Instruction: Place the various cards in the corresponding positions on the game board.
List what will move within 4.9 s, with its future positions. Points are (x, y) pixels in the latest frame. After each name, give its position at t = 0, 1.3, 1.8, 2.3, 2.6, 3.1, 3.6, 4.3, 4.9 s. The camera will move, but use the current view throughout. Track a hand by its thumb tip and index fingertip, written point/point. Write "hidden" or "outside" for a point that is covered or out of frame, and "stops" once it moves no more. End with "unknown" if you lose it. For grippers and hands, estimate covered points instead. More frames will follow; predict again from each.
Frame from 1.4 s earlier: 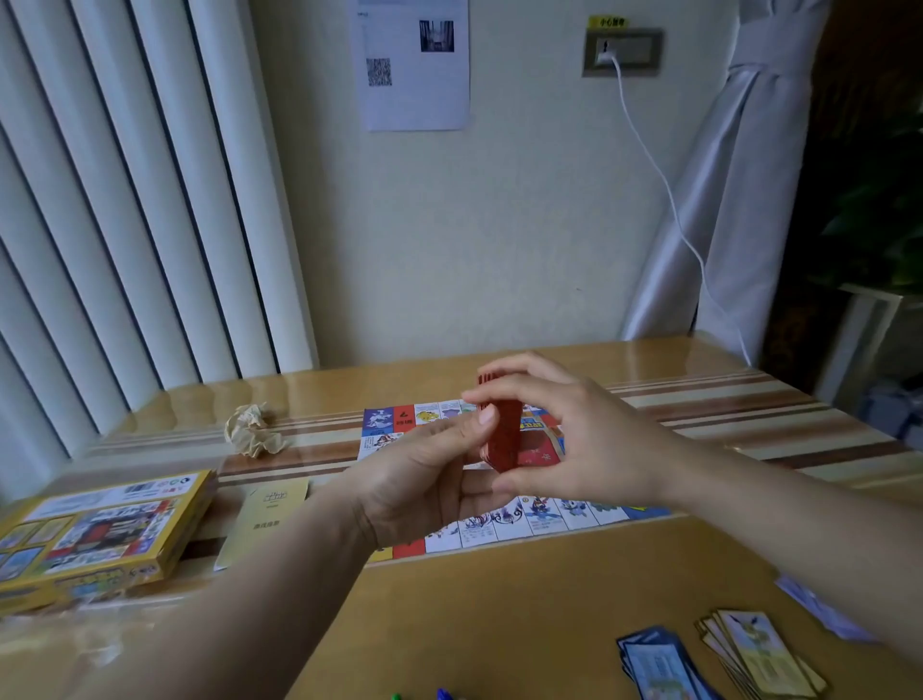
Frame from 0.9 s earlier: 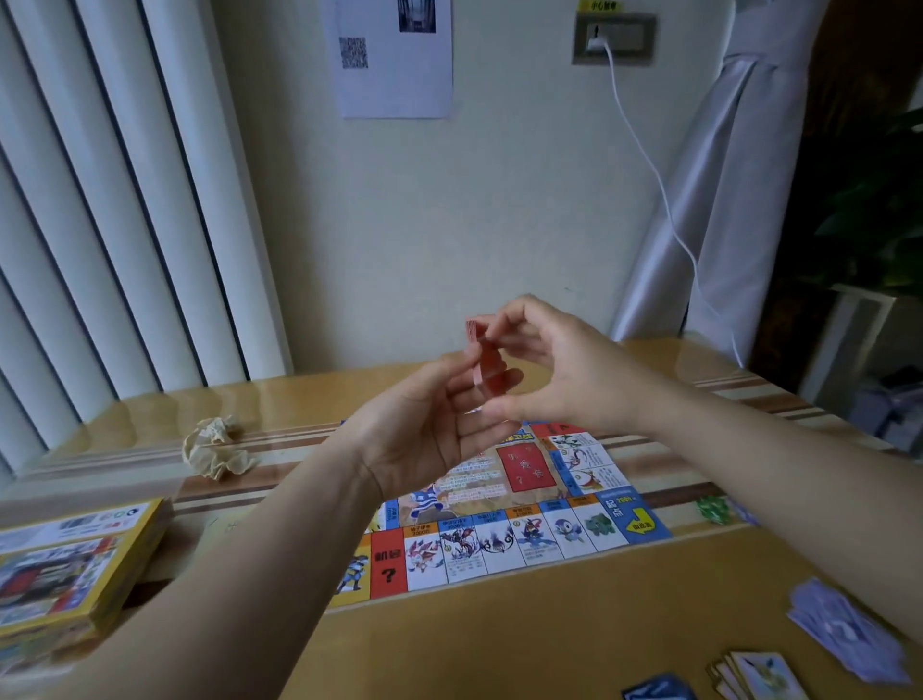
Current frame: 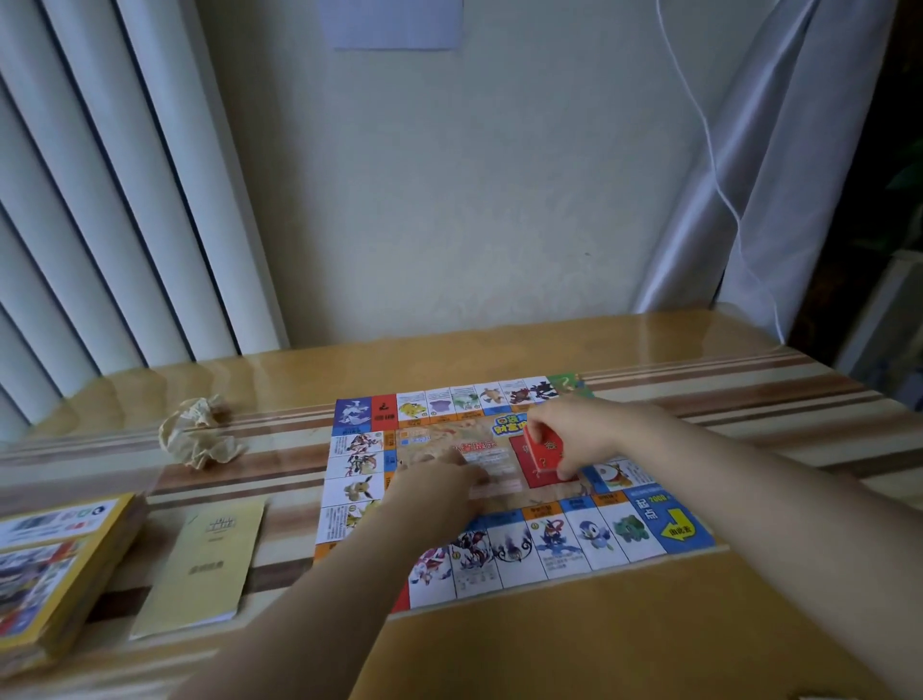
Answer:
stack of blue character cards: outside outside outside (664, 673) (557, 529) (495, 530) (506, 576) (526, 545) (511, 537)
left hand: (478, 498)/(490, 469) outside outside outside outside/(666, 634) (458, 532)/(507, 498) (493, 534)/(596, 574) outside/(619, 622) (522, 632)/(590, 616)
right hand: (559, 476)/(539, 443) outside outside outside (593, 623)/(555, 595) (517, 649)/(518, 698) outside/(522, 622) outside/(560, 636) outside/(528, 625)

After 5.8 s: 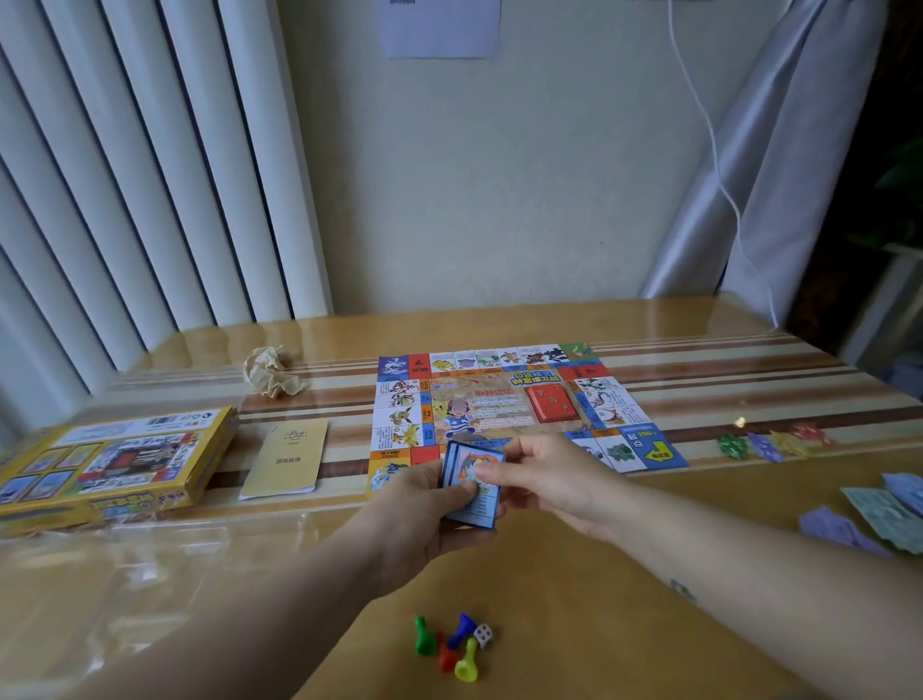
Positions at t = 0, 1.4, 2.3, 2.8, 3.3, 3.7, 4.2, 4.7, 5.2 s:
stack of blue character cards: (472, 483) (354, 426) (300, 397) (329, 388) (400, 361) (478, 352) (485, 359) (483, 359) (485, 349)
blue card with orange and white character: hidden (539, 396) (437, 360) (455, 329) (550, 286) (587, 311) (564, 323) (563, 333) (563, 334)
left hand: (479, 481)/(497, 473) (373, 427)/(375, 417) (307, 395)/(313, 388) (336, 387)/(351, 377) (408, 361)/(415, 358) (482, 353)/(492, 348) (487, 367)/(497, 362) (490, 366)/(499, 359) (493, 350)/(499, 345)
right hand: (469, 475)/(484, 473) (533, 390)/(530, 381) (451, 354)/(437, 343) (472, 330)/(476, 318) (561, 299)/(554, 287) (594, 319)/(597, 308) (575, 324)/(574, 319) (582, 330)/(578, 335) (593, 292)/(573, 294)

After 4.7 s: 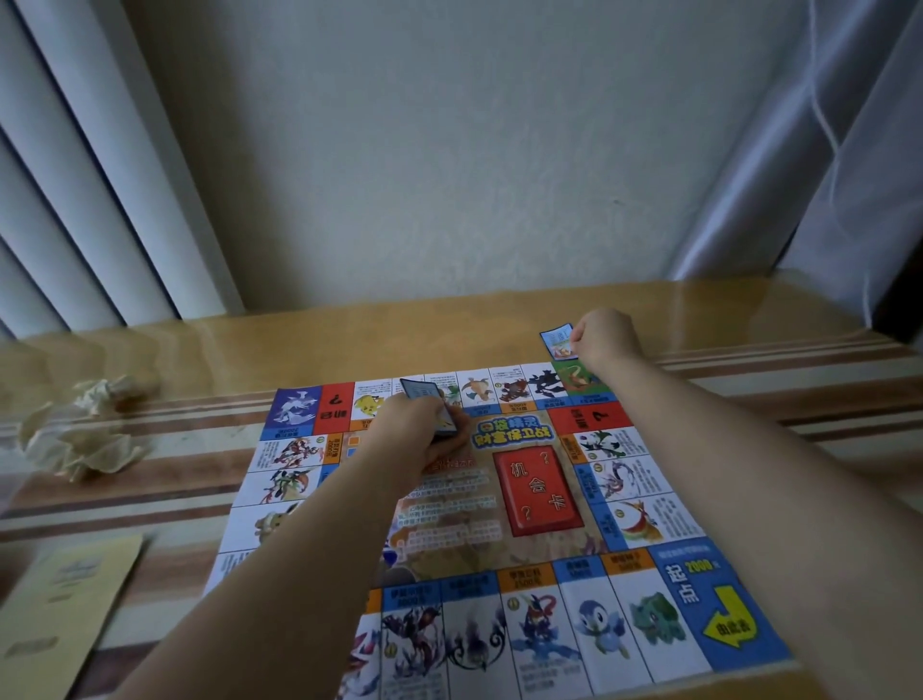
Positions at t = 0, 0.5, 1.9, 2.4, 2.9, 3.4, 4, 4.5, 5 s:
stack of blue character cards: (430, 406) (428, 394) outside outside outside (30, 575) (29, 557) (21, 562) (26, 666)
blue card with yellow character: hidden hidden outside outside outside (180, 569) (135, 606) stops
left hand: (441, 414)/(453, 407) (442, 394)/(452, 386) outside outside outside/(158, 679) (38, 557)/(71, 541) (17, 542)/(67, 514) (4, 551)/(55, 518) (42, 649)/(111, 608)
right hand: (589, 337)/(582, 343) (608, 289)/(577, 292) outside outside (196, 670)/(199, 640) (218, 532)/(223, 519) (154, 572)/(170, 564) (157, 567)/(184, 565) (59, 586)/(100, 582)

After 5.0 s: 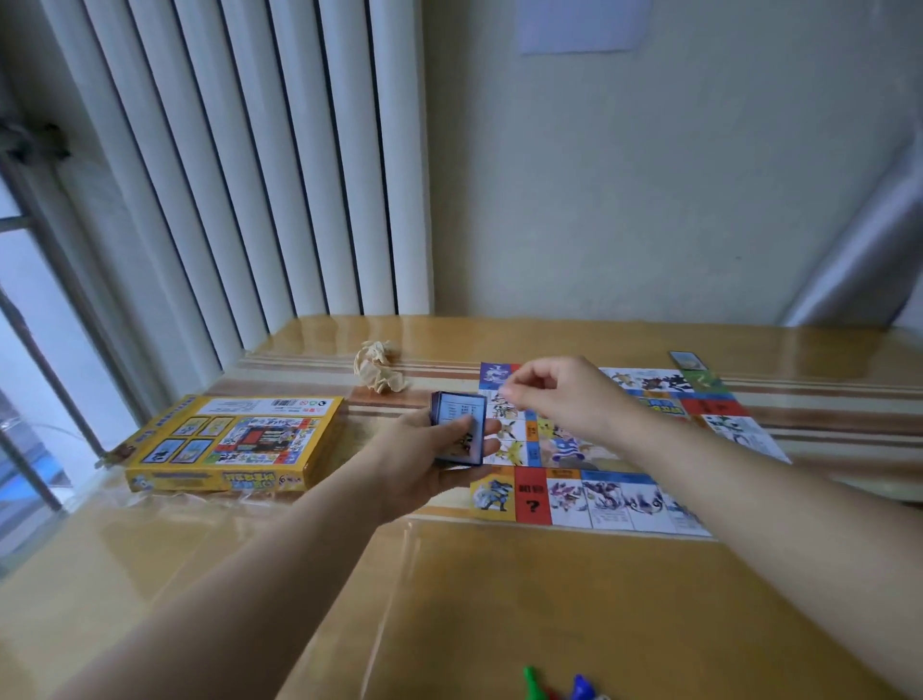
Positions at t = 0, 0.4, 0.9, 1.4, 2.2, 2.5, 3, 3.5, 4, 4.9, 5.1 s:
stack of blue character cards: (459, 429) (538, 465) (520, 483) (496, 494) (398, 400) (398, 396) (407, 400) (462, 385) (500, 331) (589, 384) (590, 404)
blue card with yellow and black character: hidden (555, 471) (560, 485) (552, 514) (456, 386) (451, 403) (453, 409) hidden hidden (450, 410) (450, 410)
blue card with red-orange character: hidden hidden hidden hidden hidden hidden hidden (471, 375) (532, 323) (792, 373) (822, 406)
left hand: (472, 419)/(486, 416) (567, 467)/(577, 457) (538, 490)/(549, 484) (527, 508)/(525, 491) (414, 399)/(413, 387) (412, 394)/(412, 382) (405, 385)/(424, 387) (471, 386)/(484, 375) (519, 333)/(522, 317) (604, 383)/(606, 373) (607, 406)/(611, 397)
right hand: (497, 387)/(497, 396) (546, 439)/(572, 442) (566, 459)/(568, 452) (564, 501)/(560, 477) (464, 381)/(458, 369) (453, 395)/(449, 390) (449, 391)/(451, 385) (483, 352)/(485, 363) (520, 318)/(536, 321) (782, 381)/(780, 339) (813, 415)/(797, 371)

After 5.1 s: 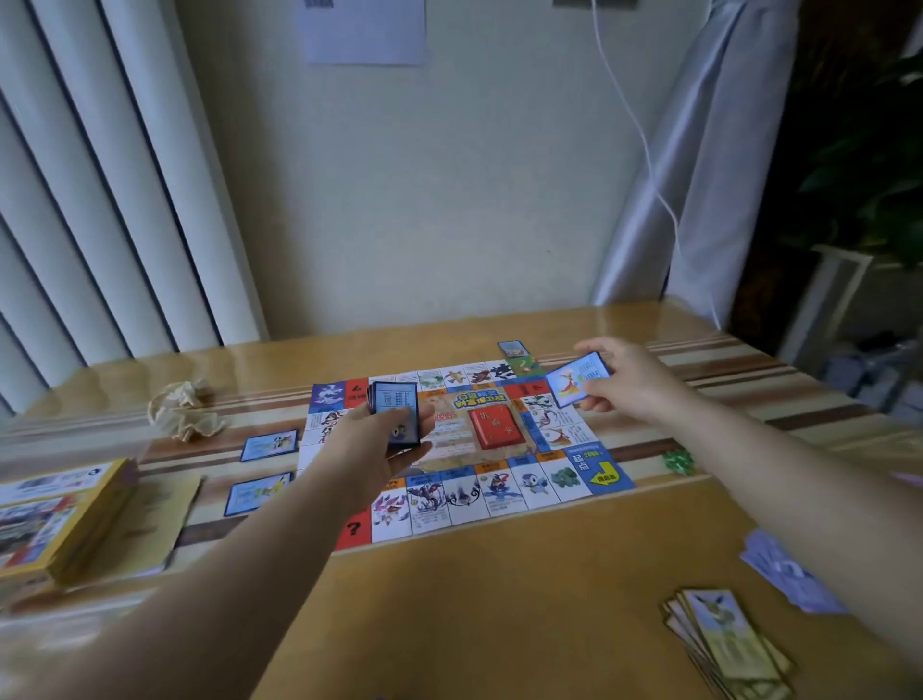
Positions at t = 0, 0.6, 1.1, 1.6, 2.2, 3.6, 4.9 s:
stack of blue character cards: (395, 413) (466, 425) (462, 427) (468, 436) (435, 458) (423, 481) (465, 518)
blue card with red-orange character: (578, 378) (618, 422) (612, 426) (616, 435) stops
blue card with blue character: hidden hidden hidden hidden (463, 459) (570, 538) (563, 558)
left hand: (411, 412)/(414, 402) (481, 421)/(478, 412) (476, 426)/(477, 415) (474, 438)/(486, 423) (467, 463)/(474, 447) (443, 476)/(449, 469) (475, 529)/(502, 509)
right hand: (587, 384)/(573, 348) (633, 411)/(615, 404) (620, 419)/(608, 412) (571, 389)/(569, 381) (462, 433)/(479, 438) (561, 516)/(570, 514) (473, 498)/(490, 490)

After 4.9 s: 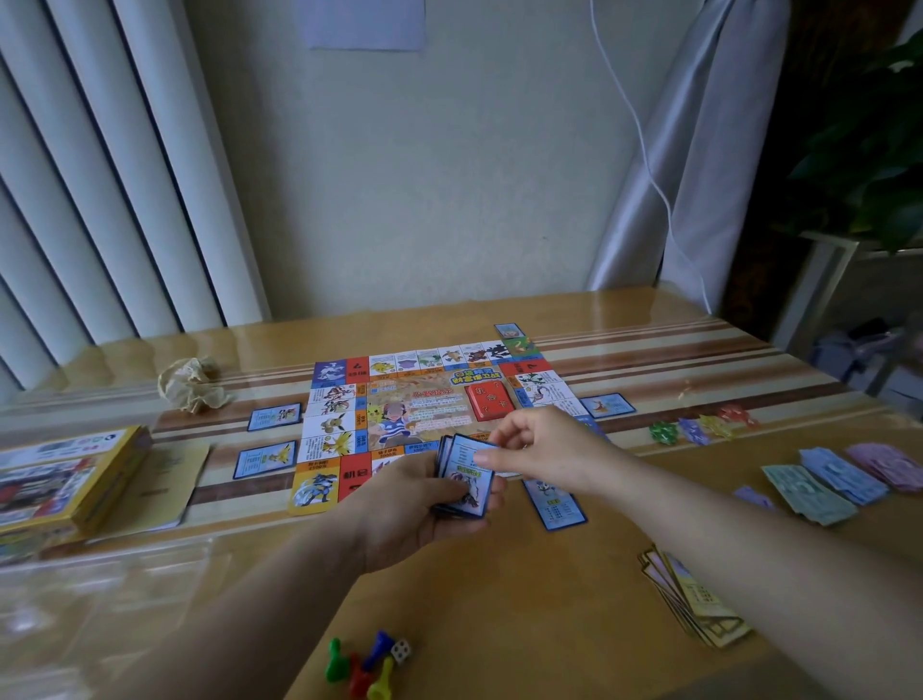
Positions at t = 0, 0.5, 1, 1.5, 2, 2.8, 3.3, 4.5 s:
stack of blue character cards: (460, 475) (452, 468) (409, 446) (378, 499) (337, 484) (330, 479) (350, 480) (397, 504)
blue card with pink and white character: (467, 475) (481, 476) (468, 453) (423, 538) (449, 525) (438, 523) (436, 526) (442, 539)
blue card with black character: hidden hidden (407, 442) (377, 496) (337, 481) (330, 477) (352, 478) (420, 500)
left hand: (470, 484)/(495, 467) (482, 482)/(481, 471) (430, 439)/(429, 436) (404, 517)/(395, 510) (366, 479)/(363, 473) (351, 470)/(352, 469) (342, 452)/(379, 462) (429, 508)/(434, 493)
right hand: (467, 455)/(484, 450) (487, 466)/(497, 473) (481, 469)/(487, 469) (427, 542)/(436, 537) (444, 516)/(452, 501) (429, 503)/(435, 505) (422, 510)/(432, 507) (422, 494)/(439, 500)

